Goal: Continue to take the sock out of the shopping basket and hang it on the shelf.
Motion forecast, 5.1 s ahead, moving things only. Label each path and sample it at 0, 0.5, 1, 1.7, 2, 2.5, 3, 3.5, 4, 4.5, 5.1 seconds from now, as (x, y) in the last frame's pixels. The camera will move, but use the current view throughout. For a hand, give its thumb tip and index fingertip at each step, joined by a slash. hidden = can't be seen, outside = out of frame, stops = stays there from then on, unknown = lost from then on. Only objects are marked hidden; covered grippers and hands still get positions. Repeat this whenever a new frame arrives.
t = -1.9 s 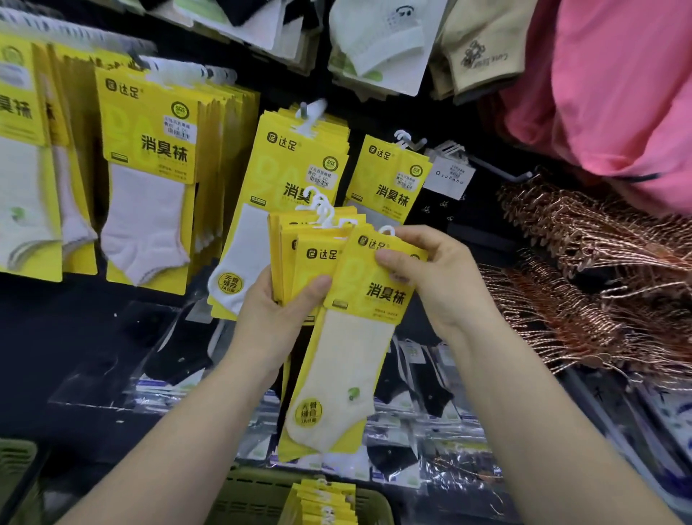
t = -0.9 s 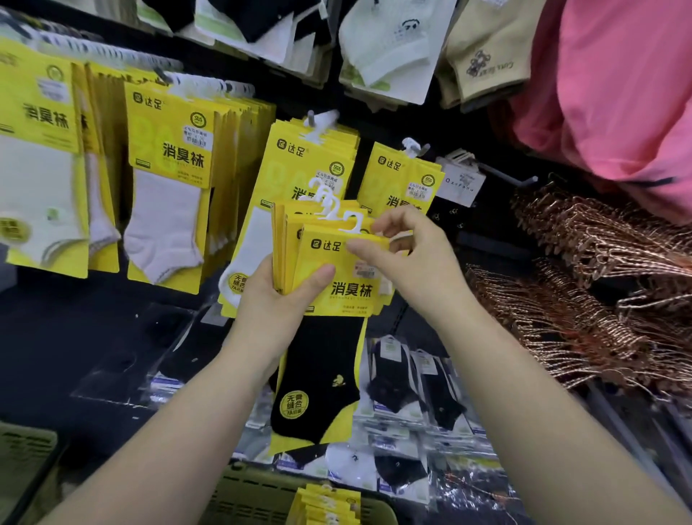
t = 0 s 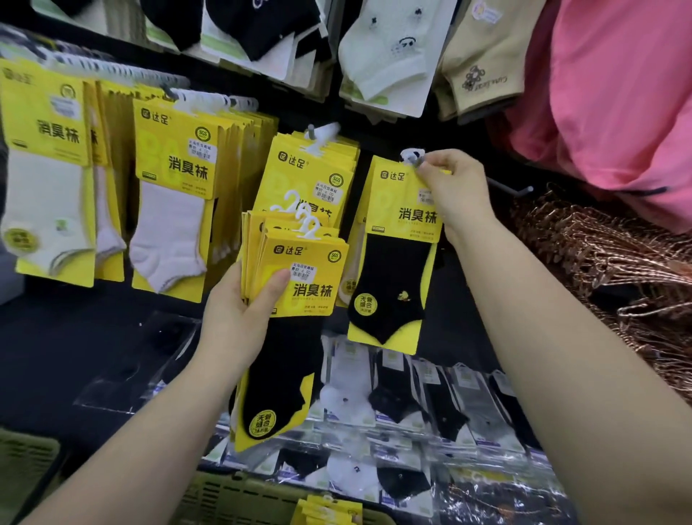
stack of yellow sock packs: (281, 319) (303, 319) (296, 321) (309, 318) (305, 301) (287, 312) (300, 308) (294, 311) (298, 310) (300, 314) (317, 320)
black socks on yellow card: (396, 254) (394, 210) (394, 210) hidden hidden hidden hidden hidden hidden hidden hidden
black socks on yellow card: (288, 336) (316, 340) (399, 276) (398, 200) (398, 200) hidden hidden hidden hidden hidden hidden
cream socks on yellow card: hidden hidden (300, 337) (319, 334) (357, 340) (383, 242) (398, 207) hidden hidden hidden hidden
black socks on yellow card: hidden hidden hidden hidden hidden (293, 327) (329, 340) (393, 260) (398, 199) (398, 199) hidden
black socks on yellow card: hidden hidden hidden hidden hidden hidden hidden (298, 316) (323, 322) (400, 272) (392, 209)
black socks on yellow card: hidden hidden hidden hidden hidden hidden hidden hidden hidden (300, 314) (316, 319)
left hand: (286, 271)/(284, 253) (316, 268)/(313, 249) (293, 269)/(296, 254) (317, 269)/(317, 253) (317, 274)/(323, 257) (296, 270)/(303, 261) (312, 275)/(320, 263) (282, 267)/(299, 261) (313, 277)/(320, 270) (288, 266)/(306, 262) (314, 277)/(329, 273)
right hand: (414, 159)/(413, 158) (326, 259)/(357, 235) (446, 188)/(433, 184) (343, 232)/(362, 228) (370, 236)/(375, 226) (416, 168)/(411, 173) (347, 248)/(366, 235) (418, 166)/(408, 170) (337, 230)/(350, 228) (431, 169)/(434, 165) (336, 225)/(330, 235)

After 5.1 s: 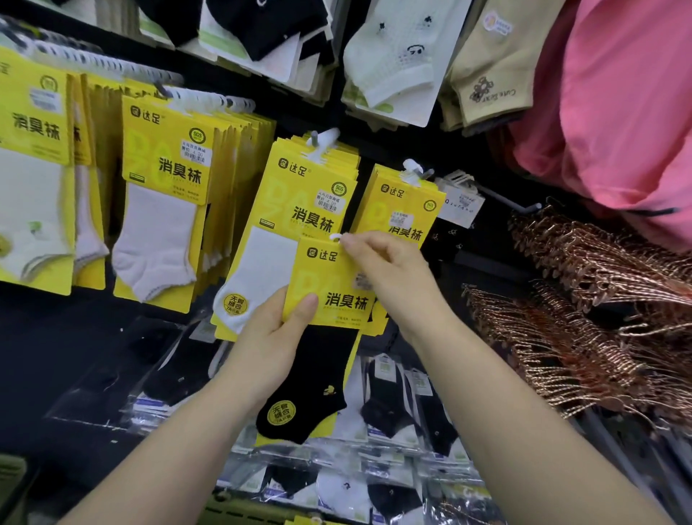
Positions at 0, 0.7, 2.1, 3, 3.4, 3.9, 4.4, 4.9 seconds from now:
stack of yellow sock packs: outside outside outside outside outside outside (350, 520) (265, 498)
black socks on yellow card: (316, 338) (400, 254) (374, 229) stops
grey socks on yellow card: hidden hidden hidden hidden hidden outside outside (368, 506)
left hand: (313, 292)/(329, 287) (349, 301)/(356, 272) (327, 381)/(342, 370) outside outside outside/(275, 502) (354, 444)/(316, 389) (303, 373)/(284, 332)
right hand: (339, 238)/(331, 247) (423, 163)/(418, 163) (348, 360)/(348, 337) outside outside outside/(326, 482) (370, 385)/(392, 342) (383, 319)/(370, 301)

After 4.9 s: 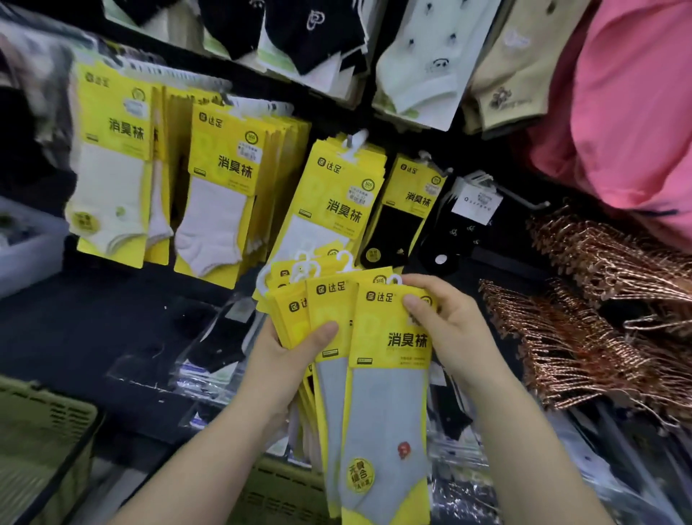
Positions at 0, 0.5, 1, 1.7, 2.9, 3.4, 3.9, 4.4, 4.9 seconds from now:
stack of yellow sock packs: (324, 373) (336, 333) (349, 325) (344, 318) (355, 326) (367, 326) (360, 321) (352, 325) (360, 323)
grey socks on yellow card: (387, 401) (448, 279) (413, 218) (413, 218) hidden hidden hidden hidden hidden
grey socks on yellow card: (333, 379) (332, 342) (347, 345) (415, 265) (400, 225) hidden hidden hidden hidden
black socks on yellow card: hidden hidden hidden (350, 335) (436, 263) (441, 212) stops
grey socks on yellow card: hidden hidden hidden hidden (344, 337) (354, 338) (381, 338) (375, 338) (422, 242)
left hand: (335, 333)/(318, 304) (329, 284)/(305, 253) (342, 286)/(321, 256) (343, 282)/(324, 254) (342, 284)/(327, 257) (349, 275)/(333, 250) (350, 280)/(338, 257) (351, 283)/(335, 256) (343, 279)/(329, 253)
right hand: (401, 296)/(392, 279) (458, 180)/(446, 181) (430, 189)/(429, 183) (448, 172)/(440, 177) (461, 178)/(457, 184) (390, 217)/(400, 219) (389, 264)/(404, 242) (388, 244)/(391, 248) (432, 156)/(432, 164)

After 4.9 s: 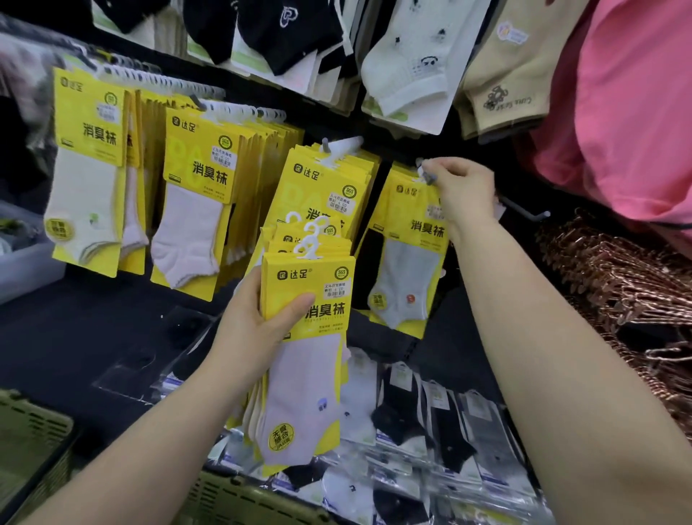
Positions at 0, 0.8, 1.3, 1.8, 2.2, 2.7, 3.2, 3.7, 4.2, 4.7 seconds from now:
stack of yellow sock packs: (299, 352) (293, 351) (293, 338) (301, 341) (292, 348) (286, 352) (295, 358) (314, 350) (298, 344) (290, 346)
grey socks on yellow card: (409, 254) (411, 222) (411, 222) hidden hidden hidden hidden hidden hidden hidden
lilac socks on yellow card: (303, 359) (336, 374) (406, 274) (406, 224) (406, 224) (406, 224) hidden hidden hidden hidden
cream socks on yellow card: hidden (280, 371) (296, 351) (303, 360) (354, 358) (400, 303) (402, 255) (416, 217) (416, 217) hidden
cream socks on yellow card: hidden hidden hidden hidden (292, 364) (289, 363) (299, 369) (320, 365) (365, 336) (393, 271)
left hand: (312, 294)/(302, 265) (318, 299)/(304, 269) (305, 278)/(292, 251) (314, 283)/(300, 255) (308, 291)/(304, 263) (294, 283)/(289, 264) (302, 292)/(301, 272) (310, 281)/(306, 256) (305, 287)/(306, 265) (289, 289)/(291, 269)
right hand: (421, 162)/(420, 170) (346, 294)/(364, 250) (439, 188)/(437, 186) (367, 226)/(384, 224) (368, 269)/(390, 251) (426, 203)/(424, 202) (424, 172)/(418, 174) (341, 262)/(370, 243) (396, 251)/(399, 237) (434, 179)/(433, 185)

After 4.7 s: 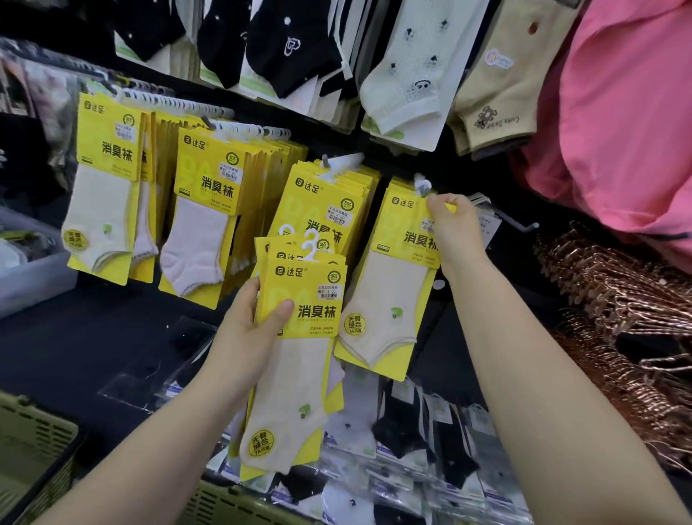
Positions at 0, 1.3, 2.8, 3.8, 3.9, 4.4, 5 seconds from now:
cream socks on yellow card: (391, 281) (361, 269) hidden hidden hidden hidden hidden
cream socks on yellow card: (290, 366) (394, 280) hidden hidden hidden hidden hidden
lilac socks on yellow card: hidden (284, 348) (370, 261) (370, 261) (370, 261) hidden hidden
lilac socks on yellow card: hidden hidden (339, 329) (409, 283) (403, 275) (390, 263) (406, 257)
left hand: (290, 297)/(291, 278) (280, 289)/(295, 278) (327, 272)/(344, 272) (348, 295)/(363, 276) (343, 294)/(359, 278) (304, 278)/(319, 257) (327, 213)/(306, 169)
right hand: (429, 193)/(428, 199) (421, 194)/(416, 199) (383, 243)/(387, 242) (440, 198)/(435, 198) (432, 188)/(429, 186) (414, 198)/(433, 192) (338, 203)/(380, 193)

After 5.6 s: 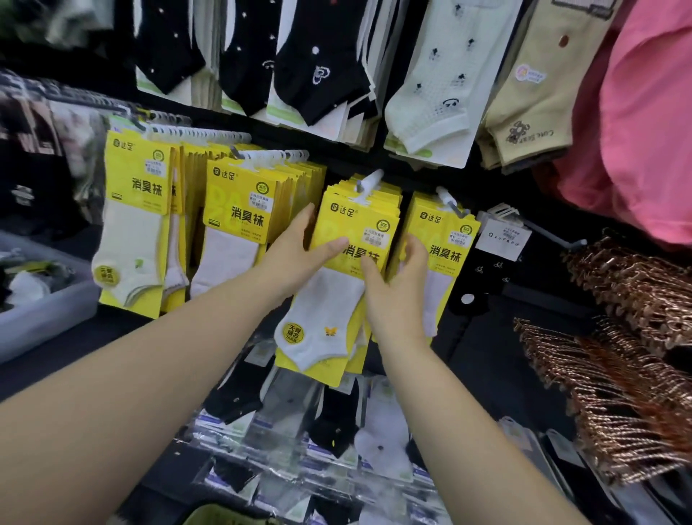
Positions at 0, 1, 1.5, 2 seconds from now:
left hand: (347, 239)/(321, 203) (231, 216)/(208, 193) (130, 209)/(136, 166) (139, 209)/(108, 155)
right hand: (365, 252)/(405, 230) (263, 219)/(279, 227) (148, 227)/(175, 188) (153, 230)/(192, 211)

